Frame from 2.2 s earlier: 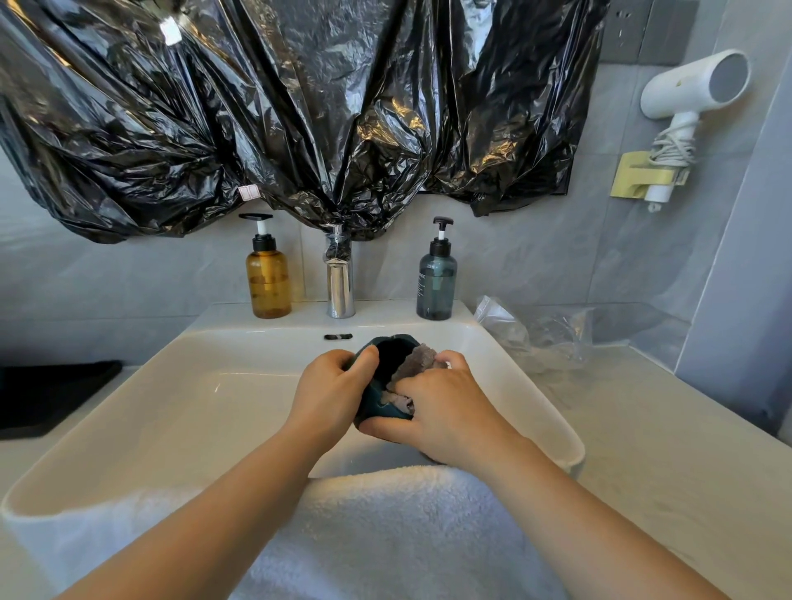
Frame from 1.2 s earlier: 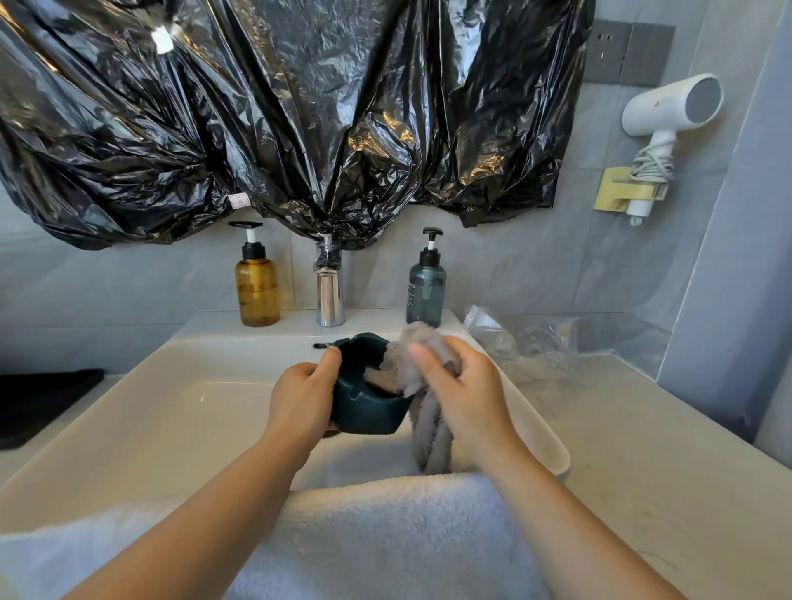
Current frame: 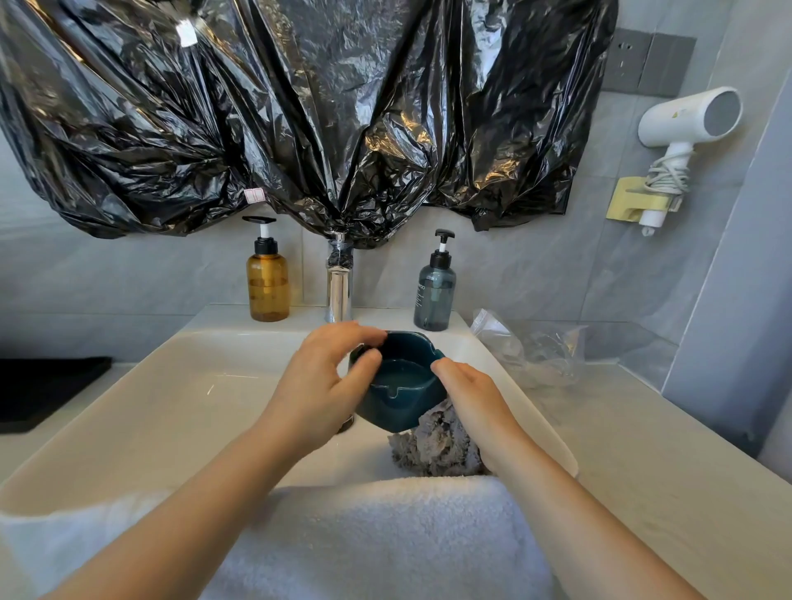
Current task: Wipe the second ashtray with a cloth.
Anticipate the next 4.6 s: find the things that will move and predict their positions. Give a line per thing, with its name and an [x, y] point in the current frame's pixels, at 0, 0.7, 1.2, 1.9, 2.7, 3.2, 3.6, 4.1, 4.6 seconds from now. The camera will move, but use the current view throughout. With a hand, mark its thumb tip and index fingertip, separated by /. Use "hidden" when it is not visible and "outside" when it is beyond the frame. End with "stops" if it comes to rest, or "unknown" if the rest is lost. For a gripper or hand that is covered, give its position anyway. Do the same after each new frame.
dark teal ceramic ashtray: [398, 381] [371, 399] [376, 398] [381, 429] [378, 414] [384, 404] [382, 417] stops
gray cleaning cloth: [437, 443] [435, 425] [440, 430] [425, 426] [429, 431] [432, 426] [432, 428] [423, 431] [425, 431]
left hand: [375, 340]/[389, 328] [373, 361]/[380, 384] [371, 382]/[385, 381] [391, 414]/[402, 407] [380, 393]/[386, 397] [380, 388]/[391, 392] [386, 392]/[399, 393] [383, 398]/[394, 403] [385, 395]/[394, 402]
right hand: [435, 365]/[419, 381] [443, 375]/[457, 350] [451, 370]/[444, 373] [403, 376]/[395, 358] [415, 375]/[409, 365] [427, 356]/[415, 345] [424, 365]/[409, 352] [410, 374]/[395, 356] [411, 373]/[396, 356]

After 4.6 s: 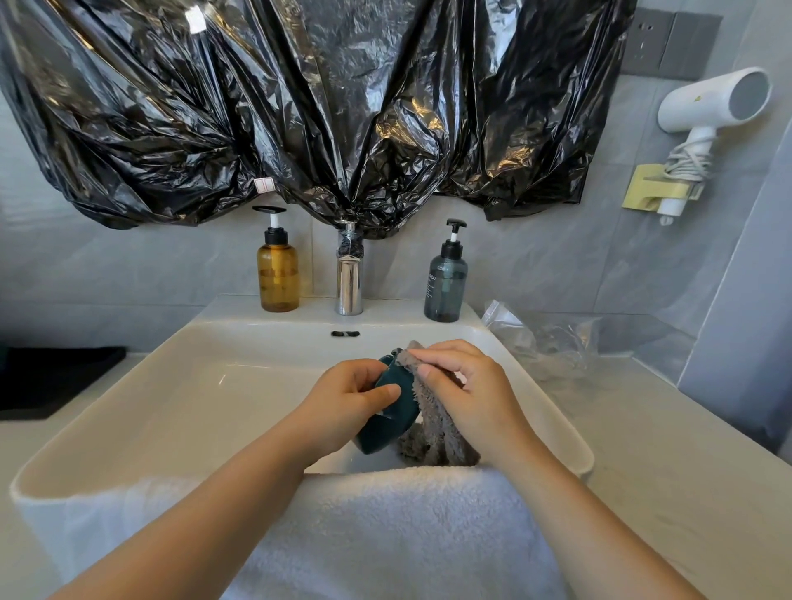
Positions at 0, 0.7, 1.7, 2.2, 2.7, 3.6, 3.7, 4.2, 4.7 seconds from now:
dark teal ceramic ashtray: [389, 406] [381, 420] [387, 423] [391, 411] [399, 412] [402, 399] [400, 400] stops
right hand: [423, 362]/[408, 345] [419, 366]/[403, 349] [417, 369]/[402, 352] [426, 361]/[415, 350] [435, 355]/[423, 347] [440, 347]/[426, 340] [441, 351]/[429, 345] [440, 355]/[424, 353] [435, 354]/[420, 345]

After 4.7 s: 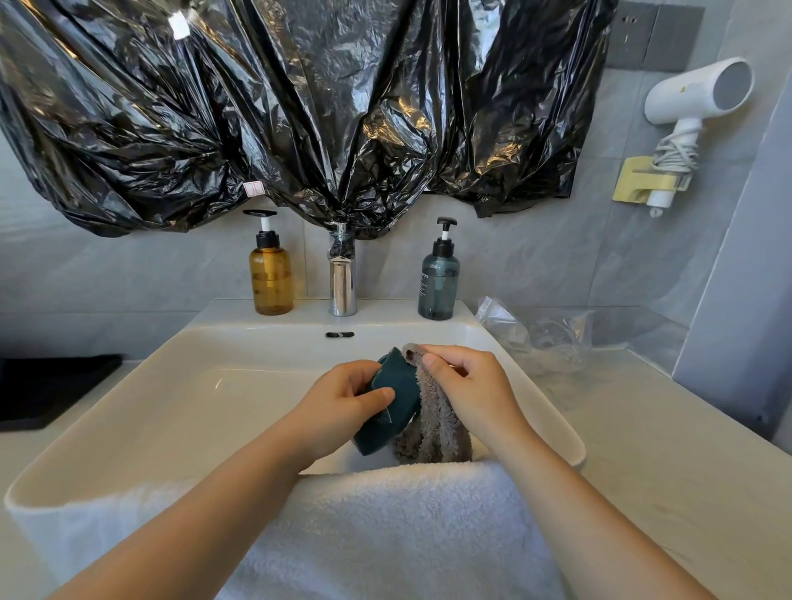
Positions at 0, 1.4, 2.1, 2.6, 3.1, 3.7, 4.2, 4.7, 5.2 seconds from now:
dark teal ceramic ashtray: [390, 403] [381, 416] [390, 408] [389, 416] [394, 399] [399, 420] [395, 406] [396, 398] [385, 404]
left hand: [391, 388]/[403, 393] [391, 381]/[405, 393] [390, 387]/[402, 394] [399, 379]/[410, 391] [391, 385]/[402, 397] [408, 405]/[416, 402] [388, 386]/[405, 389] [389, 384]/[403, 390] [390, 391]/[402, 391]
right hand: [426, 353]/[412, 344] [418, 360]/[401, 352] [413, 356]/[394, 339] [423, 356]/[406, 349] [424, 352]/[410, 334] [430, 359]/[408, 355] [430, 352]/[411, 350] [430, 348]/[414, 342] [409, 358]/[391, 345]

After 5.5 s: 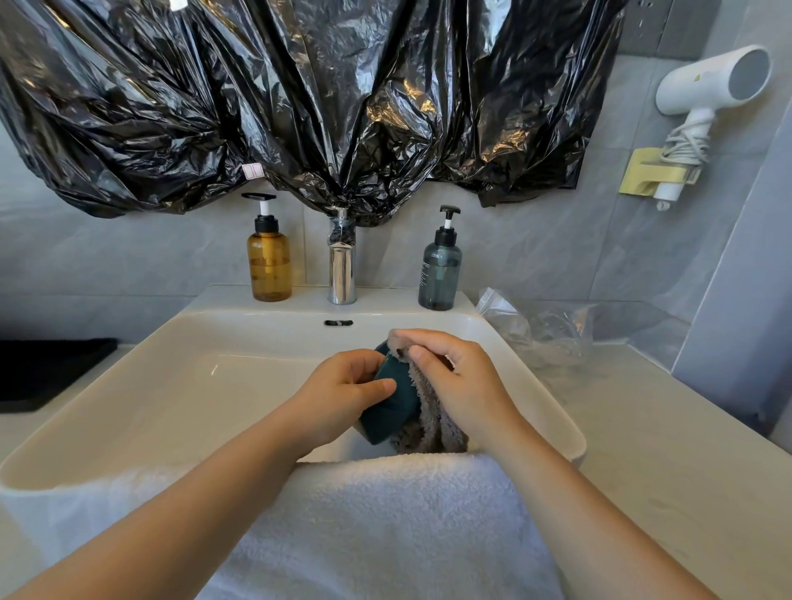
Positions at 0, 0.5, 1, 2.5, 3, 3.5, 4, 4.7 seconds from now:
dark teal ceramic ashtray: [389, 396] [387, 406] [388, 381] [397, 392] [397, 371] [394, 388] [379, 374] [370, 354]
gray cleaning cloth: [429, 408] [440, 407] [433, 403] [445, 408] [445, 406] [440, 403] [447, 404] [419, 379]
left hand: [393, 381]/[406, 382] [399, 376]/[406, 380] [382, 373]/[403, 365] [386, 367]/[405, 374] [388, 366]/[410, 362] [394, 377]/[408, 381] [364, 332]/[372, 341] [355, 288]/[372, 324]
right hand: [415, 345]/[394, 327] [423, 344]/[404, 336] [426, 340]/[412, 320] [438, 343]/[420, 343] [447, 344]/[433, 337] [432, 333]/[413, 333] [452, 341]/[438, 336] [424, 311]/[417, 299]

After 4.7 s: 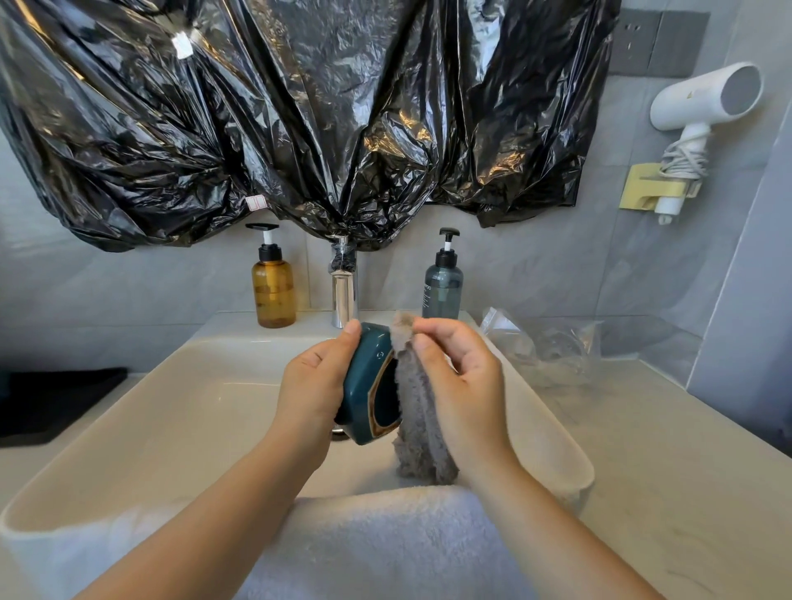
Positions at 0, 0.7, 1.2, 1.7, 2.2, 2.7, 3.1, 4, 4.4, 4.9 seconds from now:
dark teal ceramic ashtray: [370, 384] [365, 389] [368, 387] [359, 389] [343, 402] [349, 372] [335, 368] [360, 387] [356, 397] [341, 398]
gray cleaning cloth: [420, 408] [417, 415] [423, 423] [416, 407] [374, 420] [395, 446] [371, 427] [417, 427] [398, 425] [369, 426]
left hand: [353, 318]/[372, 352] [348, 327]/[370, 348] [336, 323]/[358, 344] [331, 327]/[350, 348] [326, 332]/[347, 356] [302, 328]/[333, 340] [293, 334]/[329, 344] [322, 349]/[354, 360] [324, 355]/[353, 370] [312, 359]/[349, 374]
right hand: [422, 339]/[414, 327] [408, 333]/[398, 322] [420, 353]/[411, 351] [426, 341]/[426, 321] [362, 356]/[353, 338] [394, 388]/[387, 379] [366, 386]/[377, 349] [409, 362]/[408, 363] [392, 356]/[378, 381] [350, 397]/[338, 368]

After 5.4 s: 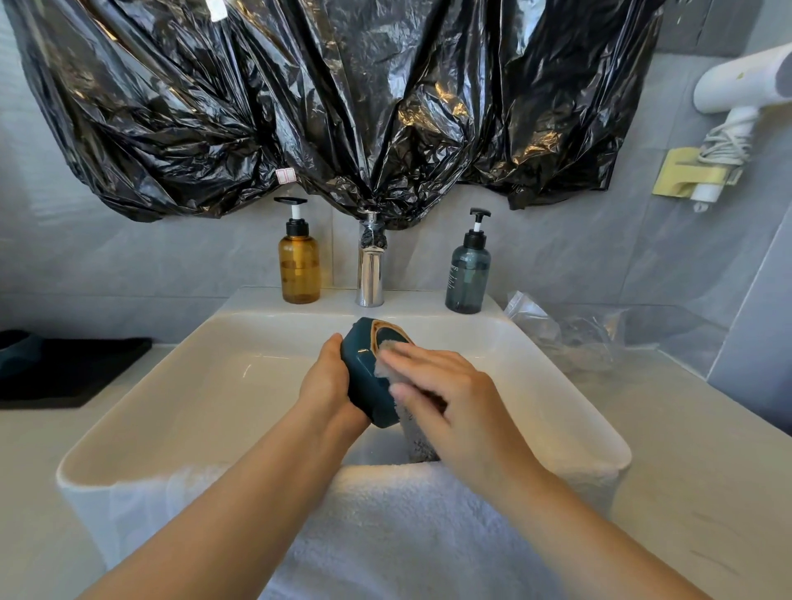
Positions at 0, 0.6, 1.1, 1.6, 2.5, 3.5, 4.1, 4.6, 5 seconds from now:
dark teal ceramic ashtray: [370, 370] [373, 381] [373, 376] [382, 368] [379, 362] outside outside outside outside
gray cleaning cloth: [413, 414] [417, 417] [419, 419] [431, 414] [486, 401] outside outside outside outside
left hand: [348, 334]/[381, 346] [384, 345]/[400, 352] [368, 336]/[397, 344] [354, 334]/[380, 341] [342, 333]/[364, 338] [693, 502]/[704, 562] [693, 566]/outside outside outside
right hand: [396, 384]/[381, 344] [388, 353]/[369, 325] [386, 335]/[370, 307] [423, 337]/[413, 320] [497, 332]/[480, 352] outside outside outside outside

